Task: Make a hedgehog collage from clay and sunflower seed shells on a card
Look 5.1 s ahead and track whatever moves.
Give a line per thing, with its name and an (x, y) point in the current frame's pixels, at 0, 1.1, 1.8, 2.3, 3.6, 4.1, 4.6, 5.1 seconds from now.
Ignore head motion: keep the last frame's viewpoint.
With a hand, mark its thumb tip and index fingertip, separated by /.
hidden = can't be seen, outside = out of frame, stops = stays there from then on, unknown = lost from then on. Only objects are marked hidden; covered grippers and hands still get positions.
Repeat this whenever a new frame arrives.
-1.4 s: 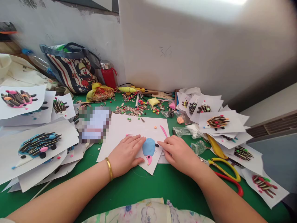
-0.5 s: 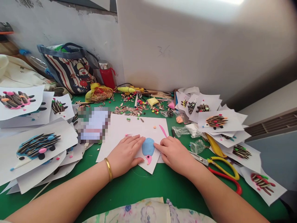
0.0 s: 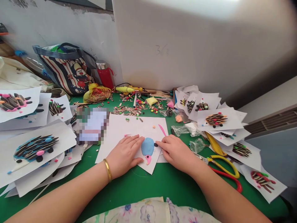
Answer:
black clay in plastic wrap: (169, 113) (169, 113) (169, 113) (169, 113) (140, 145) (142, 147) (142, 149) (141, 146)
left hand: (142, 159)/(146, 140) (141, 157)/(145, 139) (142, 157)/(145, 138) (141, 155)/(144, 137) (135, 145)/(138, 140) (137, 147)/(138, 147) (138, 149)/(139, 147) (137, 146)/(139, 143)
right hand: (163, 149)/(155, 143) (160, 145)/(157, 143) (159, 149)/(154, 144) (171, 128)/(167, 120) (140, 149)/(137, 145) (143, 149)/(139, 146) (141, 151)/(138, 148) (144, 150)/(138, 146)

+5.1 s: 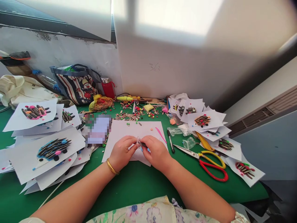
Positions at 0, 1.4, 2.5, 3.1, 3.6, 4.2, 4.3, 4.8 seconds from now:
white card with blue clay hedgehog: (139, 155) (139, 155) (139, 155) (143, 149) (140, 147) stops
black clay in plastic wrap: (142, 144) (149, 142) (162, 123) stops
small black clay piece: hidden (133, 144) hidden hidden (155, 136) hidden hidden hidden
left hand: (138, 144)/(139, 142) (135, 143)/(138, 143) (139, 144)/(139, 132) (137, 153)/(143, 139) (137, 153)/(141, 141) stops
right hand: (144, 147)/(139, 143) (149, 144)/(147, 142) (137, 147)/(135, 145) (155, 135)/(154, 137) (157, 137)/(155, 137) (157, 140)/(151, 136) stops

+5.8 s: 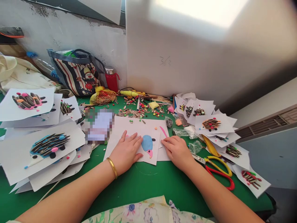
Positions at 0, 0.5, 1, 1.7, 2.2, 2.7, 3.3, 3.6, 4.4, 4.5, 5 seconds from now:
small black clay piece: hidden hidden hidden hidden hidden hidden hidden hidden (165, 143) (163, 144) (154, 144)
right hand: (166, 145)/(161, 142) (168, 147)/(163, 139) (168, 148)/(163, 145) (166, 140)/(164, 139) (166, 147)/(163, 141) (168, 147)/(163, 144) (166, 147)/(162, 145) (167, 147)/(163, 145) (166, 144)/(164, 143) (164, 144)/(162, 143) (155, 145)/(154, 145)

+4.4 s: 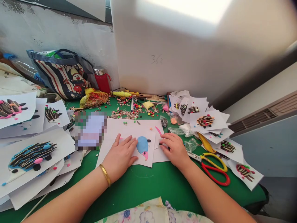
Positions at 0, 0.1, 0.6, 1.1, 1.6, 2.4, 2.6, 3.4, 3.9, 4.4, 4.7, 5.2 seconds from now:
small black clay piece: (160, 144) (158, 145) (149, 146) (150, 146) (149, 147) (150, 147) (149, 147) (150, 146) (150, 147) (149, 147) (147, 150) (147, 150)
right hand: (162, 145)/(160, 144) (159, 145)/(157, 144) (151, 147)/(149, 147) (156, 148)/(150, 144) (156, 150)/(149, 147) (157, 150)/(148, 144) (157, 150)/(149, 146) (158, 150)/(149, 146) (158, 149)/(150, 145) (156, 150)/(148, 144) (157, 149)/(149, 143) (159, 146)/(152, 142)

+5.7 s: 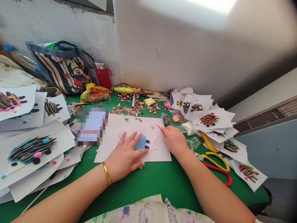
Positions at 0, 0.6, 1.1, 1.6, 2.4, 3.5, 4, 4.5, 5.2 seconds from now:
pink plastic sculpting tool: (161, 129) (161, 131) (153, 142) (152, 141) (151, 145) (150, 150) (153, 149) (150, 147) (151, 148)
right hand: (165, 132)/(161, 130) (165, 133)/(163, 133) (155, 141)/(151, 141) (155, 141)/(151, 141) (155, 145)/(152, 146) (154, 151)/(150, 152) (156, 145)/(153, 148) (153, 142)/(151, 145) (152, 144)/(151, 146)

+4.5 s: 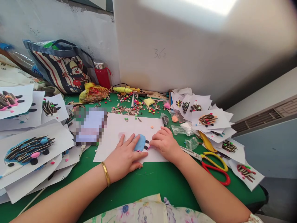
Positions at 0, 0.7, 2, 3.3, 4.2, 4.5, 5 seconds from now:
pink plastic sculpting tool: (149, 147) (150, 148) (150, 142) (150, 140) (155, 136) (156, 134) hidden
right hand: (153, 142)/(150, 145) (152, 144)/(150, 146) (152, 137)/(151, 140) (154, 142)/(148, 140) (160, 140)/(153, 136) (162, 138)/(156, 133) (156, 142)/(149, 138)

